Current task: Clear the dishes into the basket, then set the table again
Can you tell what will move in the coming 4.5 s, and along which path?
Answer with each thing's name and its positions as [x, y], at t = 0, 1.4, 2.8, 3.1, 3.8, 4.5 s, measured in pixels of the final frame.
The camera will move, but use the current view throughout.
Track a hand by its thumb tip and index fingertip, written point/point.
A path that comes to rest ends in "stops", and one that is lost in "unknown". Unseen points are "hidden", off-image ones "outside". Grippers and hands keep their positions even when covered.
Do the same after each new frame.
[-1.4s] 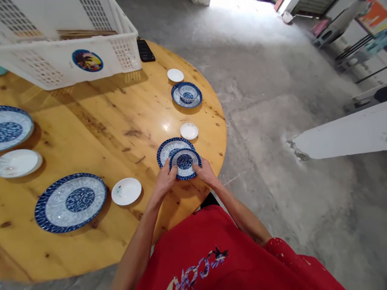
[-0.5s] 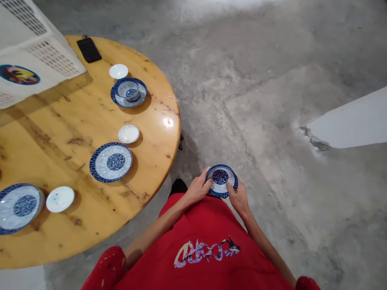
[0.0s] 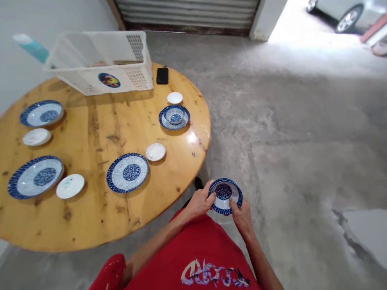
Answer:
stack of blue-and-white bowls: [225, 196] [172, 110] [173, 112] [182, 116] [199, 116] [210, 86]
left hand: [215, 193]/[217, 183] [166, 112]/[165, 116] unknown
right hand: [231, 198]/[228, 196] [179, 106]/[174, 105] [178, 109]/[170, 109] [188, 110]/[178, 111] [205, 111]/[197, 111] [217, 84]/[208, 84]

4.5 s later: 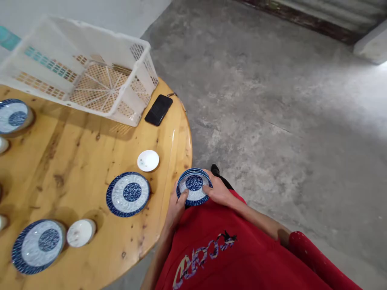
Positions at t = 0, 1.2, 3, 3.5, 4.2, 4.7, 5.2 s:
stack of blue-and-white bowls: [194, 186] [154, 85] [60, 87] [56, 86] [59, 83] stops
left hand: [186, 190]/[188, 181] [142, 88]/[135, 89] [62, 91]/[69, 98] [54, 89]/[67, 98] [31, 103]/[32, 108] [171, 186]/[172, 183] [245, 241]/[241, 233]
right hand: [205, 189]/[198, 173] [159, 82]/[155, 86] [69, 86]/[66, 87] [58, 84]/[65, 87] [30, 21]/[35, 30] [148, 103]/[150, 107] [204, 203]/[204, 200]

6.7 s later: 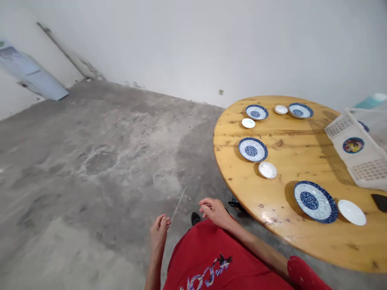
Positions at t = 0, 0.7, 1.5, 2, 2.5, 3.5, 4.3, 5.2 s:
blue-and-white plate: [301, 110] [301, 110] [301, 110] [301, 110] [301, 110] [299, 111] hidden [254, 112]
left hand: [168, 215]/[167, 216] [165, 149]/[165, 153] [170, 105]/[170, 110] [207, 99]/[206, 105] [236, 89]/[234, 93] [294, 103]/[291, 104] unknown
right hand: [204, 208]/[199, 207] [187, 141]/[183, 141] [189, 108]/[187, 107] [206, 104]/[205, 104] [231, 96]/[230, 98] [251, 95]/[245, 102] [260, 97]/[258, 104] [248, 113]/[243, 114]

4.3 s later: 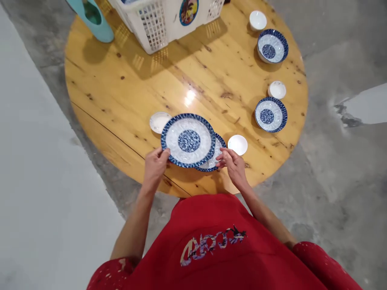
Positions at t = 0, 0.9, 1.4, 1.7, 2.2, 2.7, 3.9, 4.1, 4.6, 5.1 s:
blue-and-white plate: hidden [206, 152] [205, 152] [206, 151] [207, 177] [283, 196] [288, 124] [280, 118] [268, 114] [266, 114]
right hand: [224, 153]/[219, 152] [223, 157]/[226, 163] [222, 156]/[224, 160] [221, 159]/[221, 162] [224, 184]/[222, 186] [299, 204]/[295, 205] [307, 125]/[307, 130] [299, 117]/[299, 122] [285, 111]/[287, 114] [282, 111]/[281, 111]

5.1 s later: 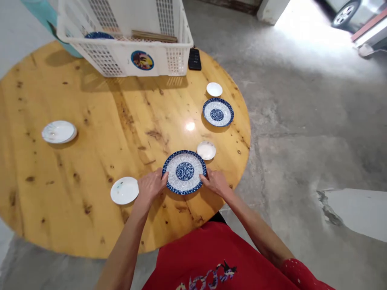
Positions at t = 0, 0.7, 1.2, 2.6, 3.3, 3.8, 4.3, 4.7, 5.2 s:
blue-and-white plate: [184, 172] [194, 194] [267, 193] [247, 117] [221, 108] [217, 110] [217, 111] [219, 109] [245, 114]
left hand: [168, 173]/[162, 175] [178, 191]/[175, 198] [251, 187]/[248, 192] [236, 120]/[235, 127] [213, 115]/[210, 122] [210, 116]/[206, 125] [210, 114]/[204, 122] [212, 111]/[211, 119] [238, 113]/[234, 119]
right hand: [200, 175]/[206, 175] [211, 200]/[212, 203] [284, 201]/[280, 204] [260, 113]/[262, 118] [231, 102]/[235, 103] [227, 105]/[229, 105] [226, 104]/[226, 104] [229, 102]/[227, 106] [254, 107]/[252, 111]

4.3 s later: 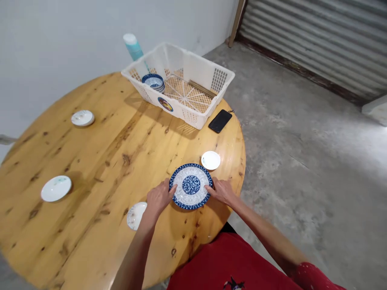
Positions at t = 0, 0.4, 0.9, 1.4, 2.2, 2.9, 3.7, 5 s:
blue-and-white plate: [191, 186] [191, 187] [210, 221] [296, 210] [291, 150] [217, 61] [193, 92] [193, 102]
left hand: [176, 185]/[170, 185] [178, 185]/[179, 189] [195, 214]/[195, 213] [281, 200]/[274, 201] [280, 144]/[274, 148] [203, 68]/[203, 78] [189, 102]/[186, 104] [188, 109]/[188, 110]
right hand: [206, 186]/[212, 185] [204, 190]/[204, 190] [228, 223]/[226, 224] [318, 217]/[313, 220] [305, 148]/[302, 154] [227, 64]/[228, 64] [201, 89]/[201, 86] [200, 99]/[199, 99]

